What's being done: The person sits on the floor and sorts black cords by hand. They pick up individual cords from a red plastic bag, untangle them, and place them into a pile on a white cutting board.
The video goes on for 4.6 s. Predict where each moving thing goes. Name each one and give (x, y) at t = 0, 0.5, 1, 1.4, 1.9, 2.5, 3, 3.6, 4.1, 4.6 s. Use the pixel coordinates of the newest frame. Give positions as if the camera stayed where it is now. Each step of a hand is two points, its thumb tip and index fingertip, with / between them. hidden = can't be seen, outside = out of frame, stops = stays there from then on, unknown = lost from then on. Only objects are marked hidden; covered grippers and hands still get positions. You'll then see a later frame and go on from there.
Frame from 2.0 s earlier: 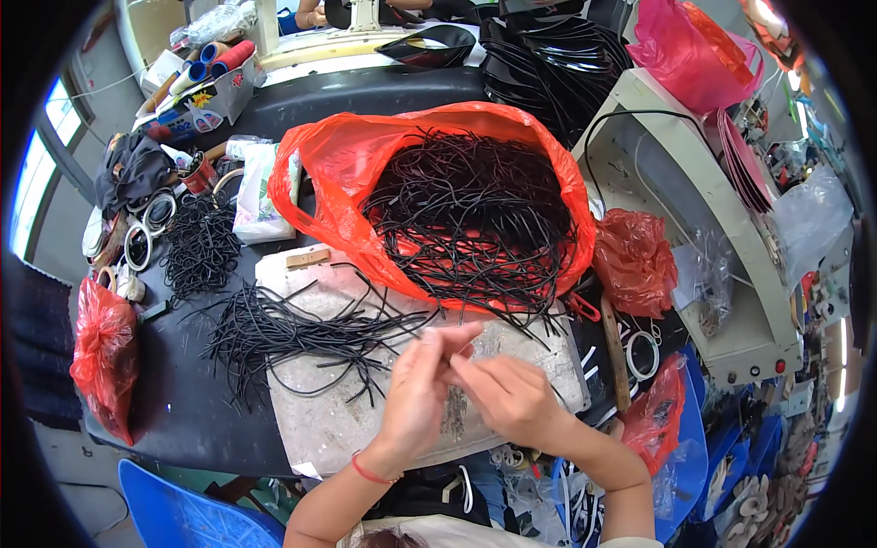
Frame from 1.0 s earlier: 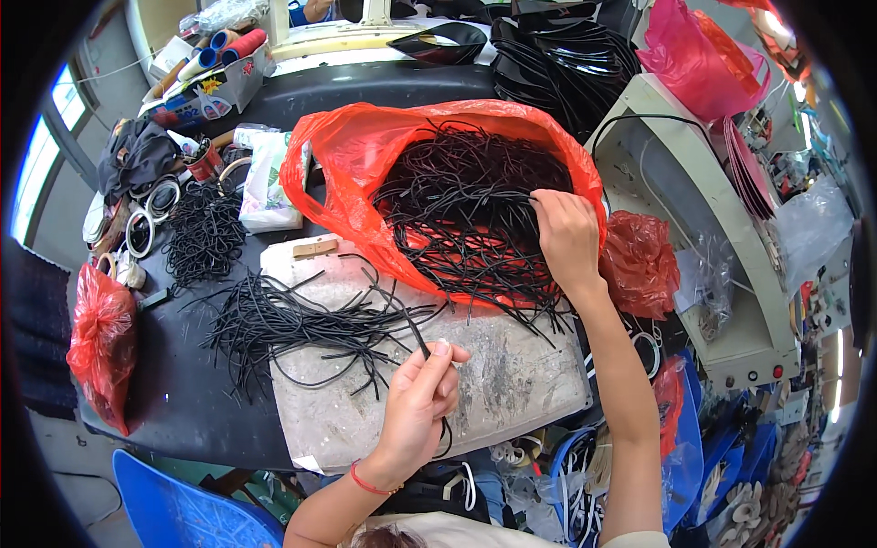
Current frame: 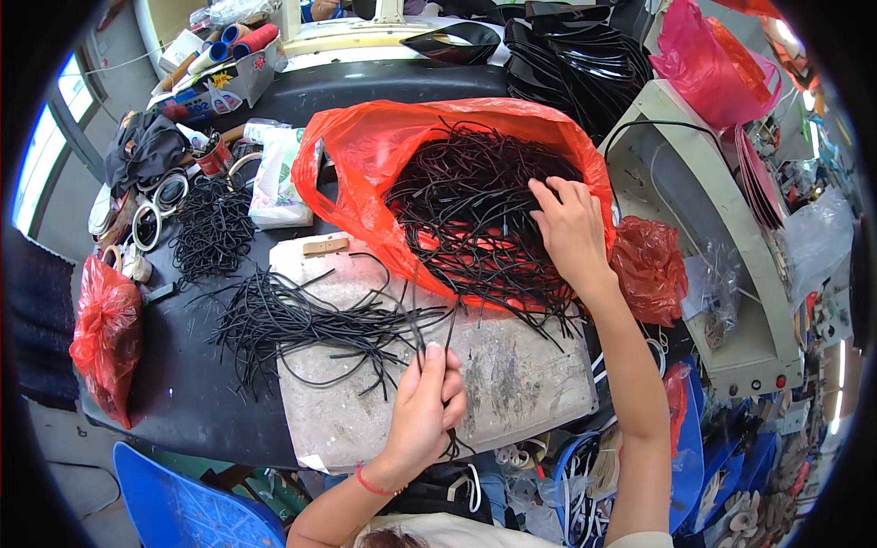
bundle of black cords: (432, 367) (406, 374) (444, 368) (392, 378) (420, 368) (384, 368) (417, 376) (414, 368) (404, 368) (437, 364)
left hand: (431, 344)/(454, 368) (414, 357)/(445, 375) (451, 334)/(474, 341) (399, 368)/(436, 385) (435, 351)/(460, 358) (401, 355)/(427, 371) (440, 364)/(460, 377) (421, 338)/(448, 354) (412, 357)/(443, 377) (447, 343)/(473, 354)
right hand: (539, 213)/(533, 190) (534, 207)/(537, 202) (487, 358)/(478, 337) (497, 297)/(504, 288) (506, 308)/(507, 302) (560, 225)/(560, 215) (543, 233)/(540, 211) (513, 294)/(524, 257) (547, 238)/(553, 222) (504, 349)/(499, 328)

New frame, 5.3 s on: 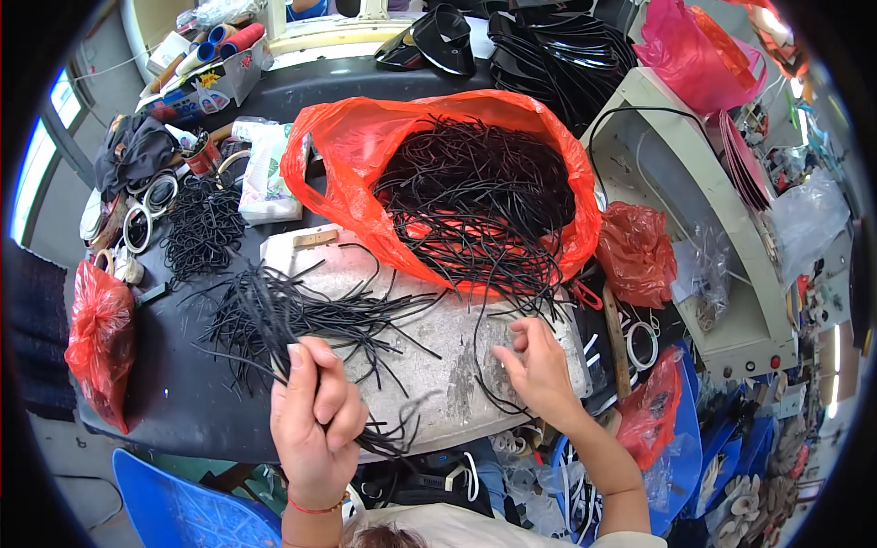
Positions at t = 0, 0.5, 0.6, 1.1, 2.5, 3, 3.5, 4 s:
bundle of black cords: (302, 377) (349, 369) (346, 369) (366, 363) (309, 358) (369, 356) (281, 367) (309, 364)
left hand: (285, 343)/(323, 358) (355, 354)/(389, 373) (353, 355)/(388, 373) (379, 345)/(411, 353) (307, 336)/(343, 366) (380, 341)/(411, 341) (267, 344)/(301, 360) (304, 342)/(338, 349)
right hand: (499, 348)/(523, 324) (519, 339)/(528, 327) (514, 342)/(520, 328) (466, 330)/(475, 311) (537, 196)/(532, 183) (469, 302)/(453, 268) (464, 366)/(457, 345) (543, 242)/(549, 231)

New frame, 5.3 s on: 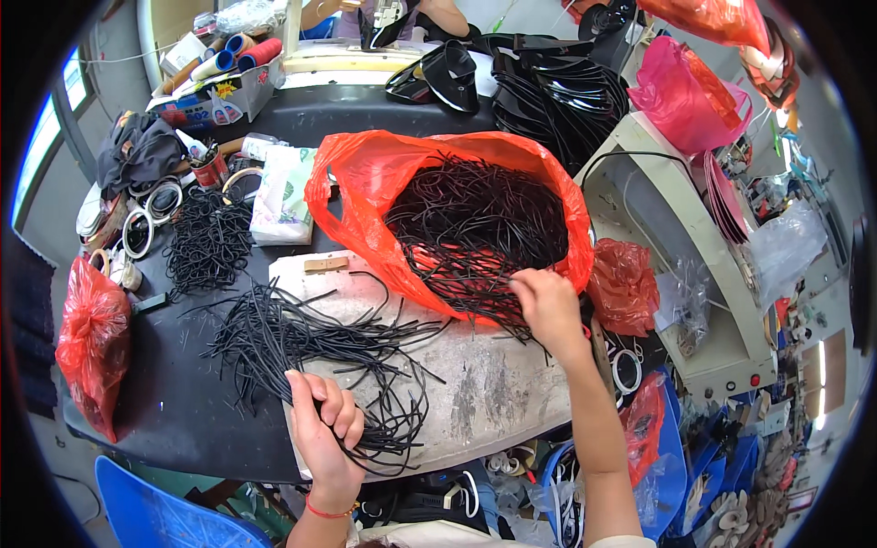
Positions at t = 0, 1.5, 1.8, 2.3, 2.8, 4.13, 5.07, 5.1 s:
bundle of black cords: (302, 386) (292, 395) (308, 391) (355, 393) (302, 392) (321, 391) (304, 397) (308, 396)
left hand: (284, 372)/(318, 395) (267, 376)/(299, 389) (309, 368)/(341, 379) (363, 379)/(396, 373) (282, 367)/(308, 374) (310, 365)/(338, 366) (293, 381)/(331, 408) (289, 374)/(326, 401)
right hand: (515, 281)/(517, 280) (503, 309)/(506, 305) (541, 294)/(541, 291) (396, 413)/(394, 395) (515, 321)/(517, 312) (530, 306)/(535, 302) (436, 385)/(434, 367) (454, 339)/(456, 323)

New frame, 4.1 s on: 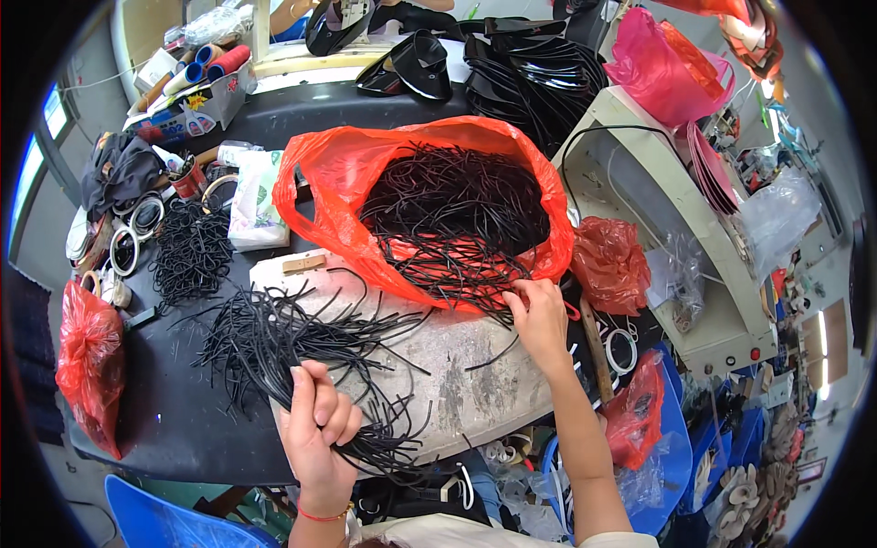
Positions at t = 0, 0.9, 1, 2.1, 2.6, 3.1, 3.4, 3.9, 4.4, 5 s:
bundle of black cords: (302, 390) (284, 397) (289, 397) (322, 391) (305, 388) (342, 387) (355, 385) (324, 391) (329, 389) (340, 389)
left hand: (290, 366)/(316, 365) (272, 383)/(312, 407) (268, 376)/(307, 401) (332, 367)/(360, 383) (308, 366)/(330, 362) (358, 366)/(387, 364) (363, 366)/(389, 348) (330, 369)/(358, 374) (342, 371)/(368, 375) (344, 369)/(374, 353)
right hand: (514, 291)/(519, 287) (417, 378)/(412, 360) (433, 330)/(433, 314) (399, 451)/(396, 437) (445, 286)/(442, 273) (495, 291)/(488, 272) (432, 453)/(414, 441) (456, 276)/(451, 273) (469, 254)/(469, 247) (433, 450)/(418, 433)

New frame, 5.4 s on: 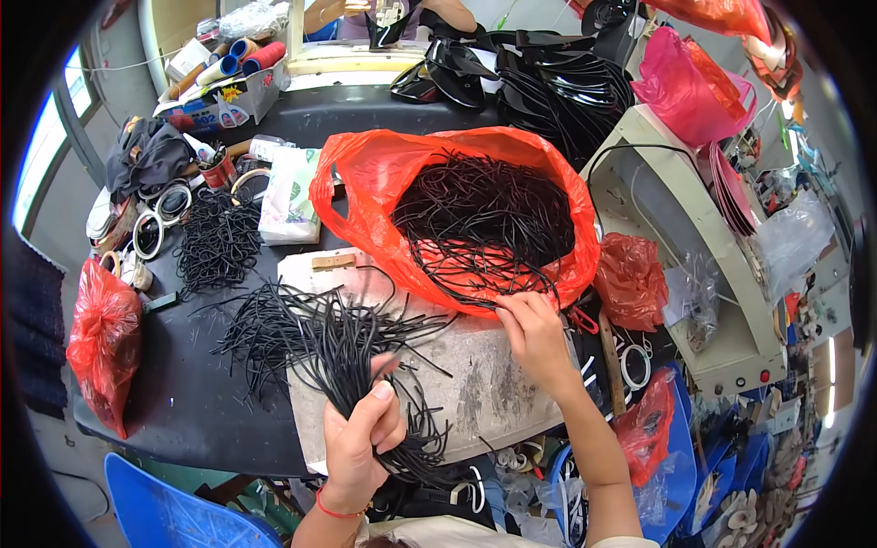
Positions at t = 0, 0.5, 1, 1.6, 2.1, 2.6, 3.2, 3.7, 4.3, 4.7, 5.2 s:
bundle of black cords: (356, 390) (346, 382) (370, 386) (352, 385) (367, 383) (378, 388) (394, 375) (301, 383) (330, 379) (368, 359) (295, 334)
single black cord: hidden hidden hidden hidden (530, 293) (590, 244) (403, 333) hidden hidden hidden hidden
left hand: (369, 375)/(389, 362) (338, 365)/(370, 377) (382, 362)/(412, 363) (355, 372)/(386, 367) (379, 373)/(405, 373) (391, 371)/(414, 371) (422, 371)/(437, 347) (280, 356)/(322, 377) (329, 354)/(358, 349) (347, 338)/(381, 319) (287, 397)/(285, 379)
right hand: (498, 323)/(496, 311) (499, 309)/(501, 304) (501, 346)/(505, 338) (510, 323)/(514, 313) (544, 308)/(548, 298) (620, 268)/(628, 247) (437, 342)/(420, 322) (522, 313)/(521, 301) (487, 298)/(490, 298) (412, 375)/(409, 350) (317, 347)/(312, 318)

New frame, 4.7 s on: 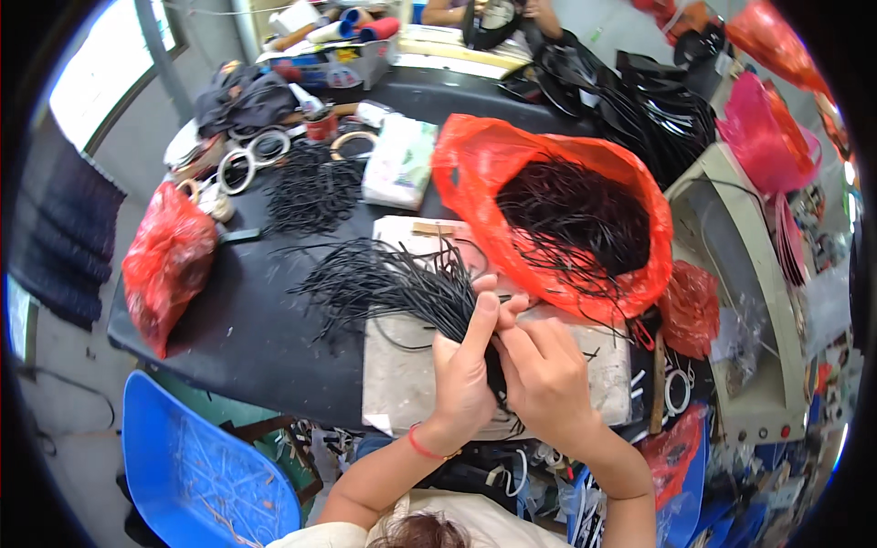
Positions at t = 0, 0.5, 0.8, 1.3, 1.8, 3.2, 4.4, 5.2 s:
bundle of black cords: (459, 322) (377, 289) (393, 291) stops
small bundle of black cords: hidden hidden hidden hidden (553, 322) (532, 343) (466, 342) (496, 344)
left hand: (455, 295)/(485, 285) (362, 346)/(361, 330) (421, 360)/(417, 292) (404, 327)/(426, 270) (557, 299)/(571, 308) (542, 324)/(556, 340) (474, 342)/(490, 362) (494, 333)/(509, 357)
right hand: (503, 343)/(506, 319) (399, 305)/(402, 276) (457, 254)/(462, 238) (624, 250)/(627, 245) (557, 354)/(558, 325) (557, 379)/(557, 351) (573, 335)/(580, 341) (526, 383)/(532, 358)

